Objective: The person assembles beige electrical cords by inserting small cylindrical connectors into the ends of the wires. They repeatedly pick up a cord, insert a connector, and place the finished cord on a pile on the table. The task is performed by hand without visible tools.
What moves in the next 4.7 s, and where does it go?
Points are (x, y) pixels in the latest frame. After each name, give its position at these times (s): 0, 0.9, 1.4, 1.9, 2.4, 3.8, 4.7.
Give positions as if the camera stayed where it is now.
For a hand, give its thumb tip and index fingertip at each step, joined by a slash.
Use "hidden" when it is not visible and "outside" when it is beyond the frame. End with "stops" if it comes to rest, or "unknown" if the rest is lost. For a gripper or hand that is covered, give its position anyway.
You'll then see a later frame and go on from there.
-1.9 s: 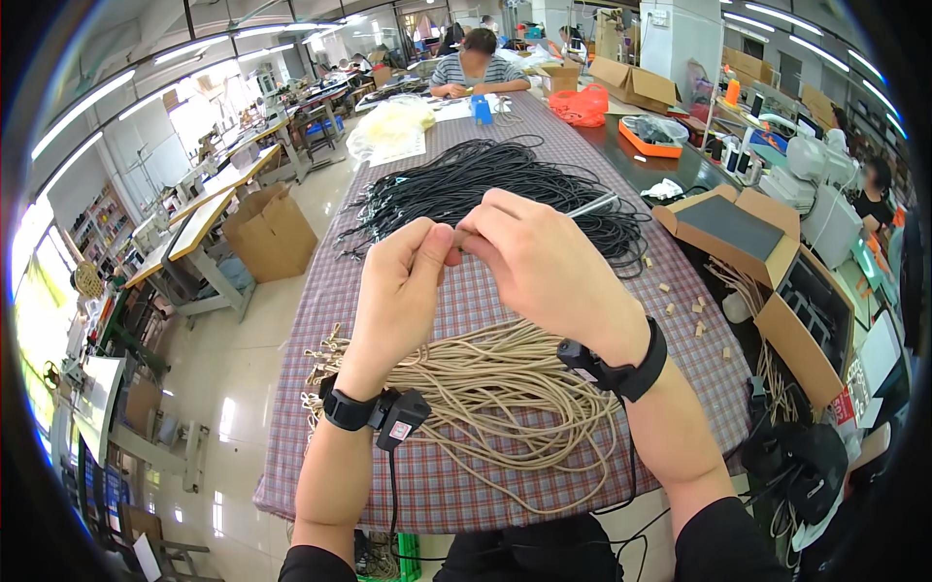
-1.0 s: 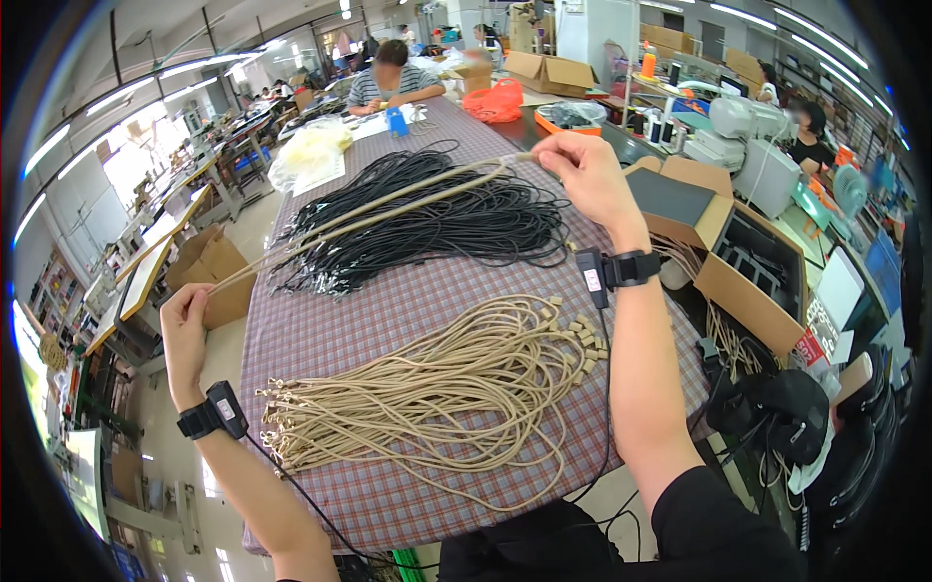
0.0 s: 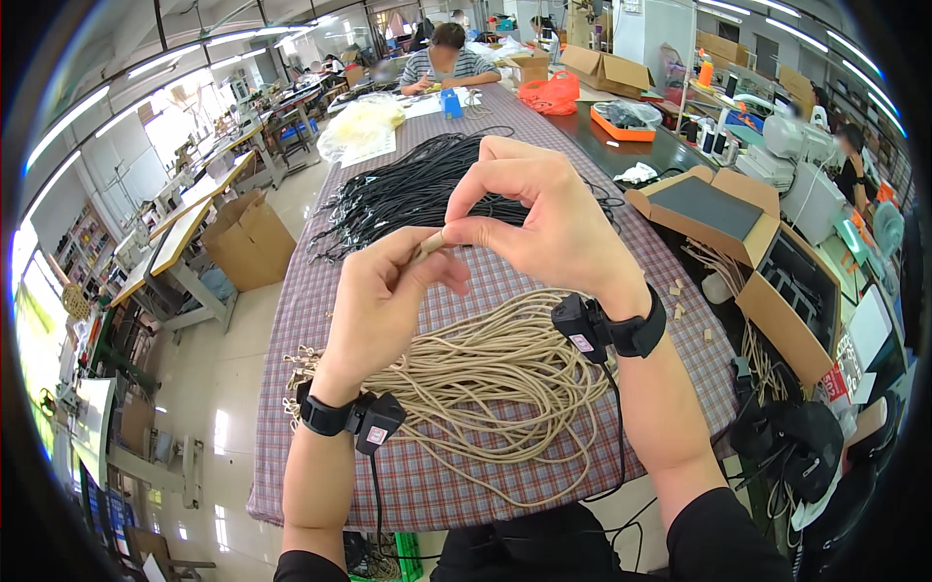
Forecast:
single beige cord with metal clasps: (427, 250) (410, 254) (412, 269) (324, 353) (332, 354) (477, 274) (503, 212)
white threading loop: hidden hidden hidden hidden hidden (587, 215) (608, 237)
left hand: (451, 268)/(460, 238) (436, 238)/(453, 247) (450, 249)/(452, 243) (480, 287)/(467, 283) (522, 300)/(484, 296) (458, 287)/(435, 302) (446, 255)/(437, 289)
right hand: (459, 234)/(469, 219) (452, 238)/(445, 223) (453, 249)/(457, 240) (488, 295)/(503, 255) (520, 259)/(521, 249) (604, 110)/(588, 120) (628, 105)/(606, 128)

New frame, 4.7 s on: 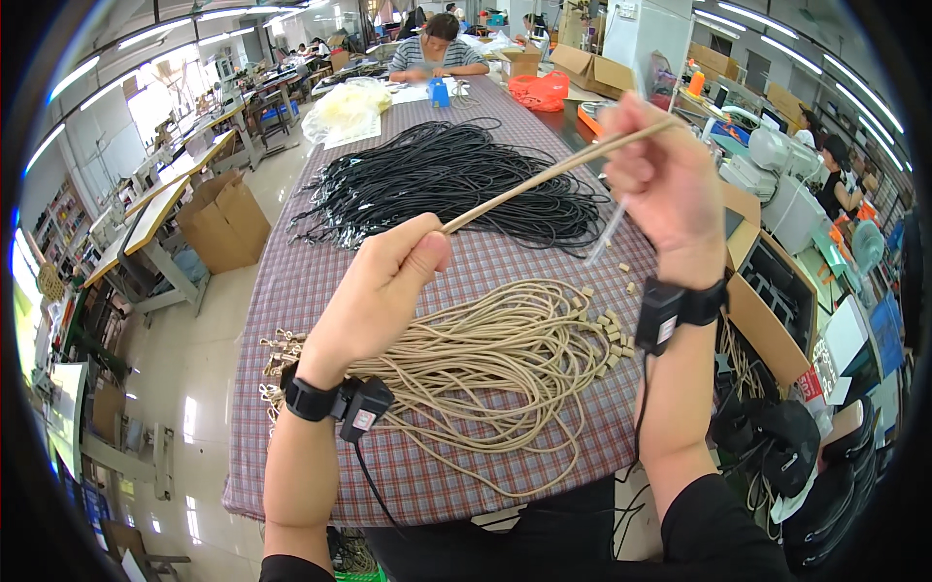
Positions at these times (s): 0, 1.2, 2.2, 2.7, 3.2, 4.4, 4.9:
single beige cord with metal clasps: (510, 194) (570, 226) (557, 214) (472, 251) (406, 234) (424, 231) (447, 213)
white threading loop: (612, 226) (680, 199) (675, 195) (601, 183) (441, 174) (445, 174) (531, 159)
left hand: (445, 234)/(432, 270) (446, 261)/(454, 264) (414, 255)/(413, 271) (391, 246)/(388, 231) (404, 247)/(414, 235) (408, 230)/(420, 228) (269, 264)/(272, 263)
right hand: (640, 101)/(619, 120) (735, 152)/(738, 157) (726, 157)/(728, 154) (579, 164)/(575, 124) (439, 226)/(446, 232) (449, 228)/(456, 227) (522, 191)/(523, 198)

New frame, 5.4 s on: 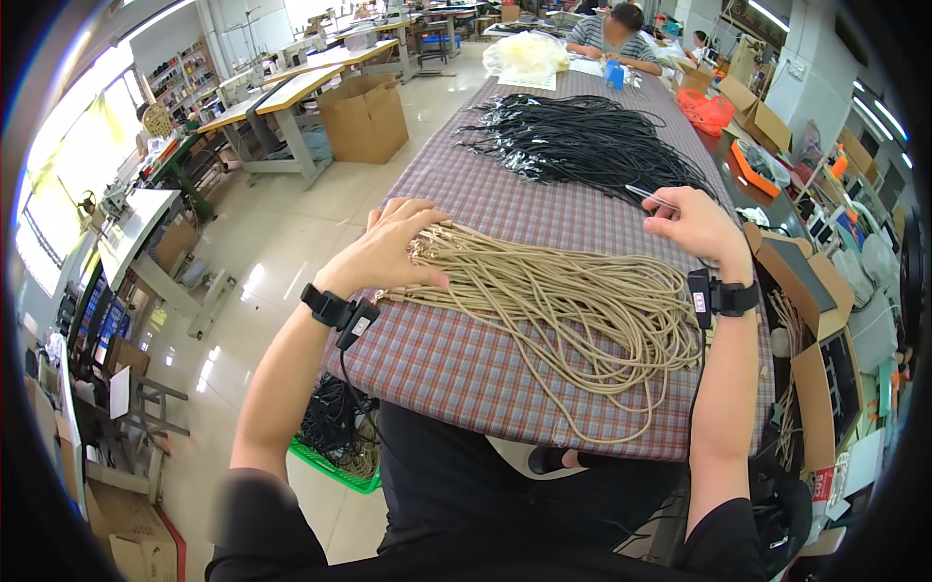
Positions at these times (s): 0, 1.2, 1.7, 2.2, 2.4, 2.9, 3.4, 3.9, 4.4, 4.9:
white threading loop: (648, 196) (584, 220) stops
bundle of beige cords: (553, 291) (606, 297) (574, 298) (534, 320) (532, 320) (555, 262) (569, 215) (539, 267) (527, 295) (639, 331)
pile of small beige connectors: (713, 344) (713, 344) (716, 342) (713, 327) (719, 301) (725, 297) stops
left hand: (440, 291)/(445, 217) (537, 322)/(557, 239) (468, 300)/(470, 281) (423, 322)/(424, 301) (423, 326)/(421, 309) (459, 301)/(471, 288) (570, 214)/(564, 206) (412, 149)/(410, 149) (424, 209)/(422, 208) (495, 234)/(499, 189)
right hand: (644, 231)/(647, 208) (580, 439)/(602, 378) (664, 413)/(666, 366) (662, 370)/(664, 324) (668, 318)/(668, 279) (715, 293)/(717, 282) (544, 319)/(589, 215) (624, 354)/(621, 328) (595, 350)/(596, 304) (619, 488)/(644, 424)

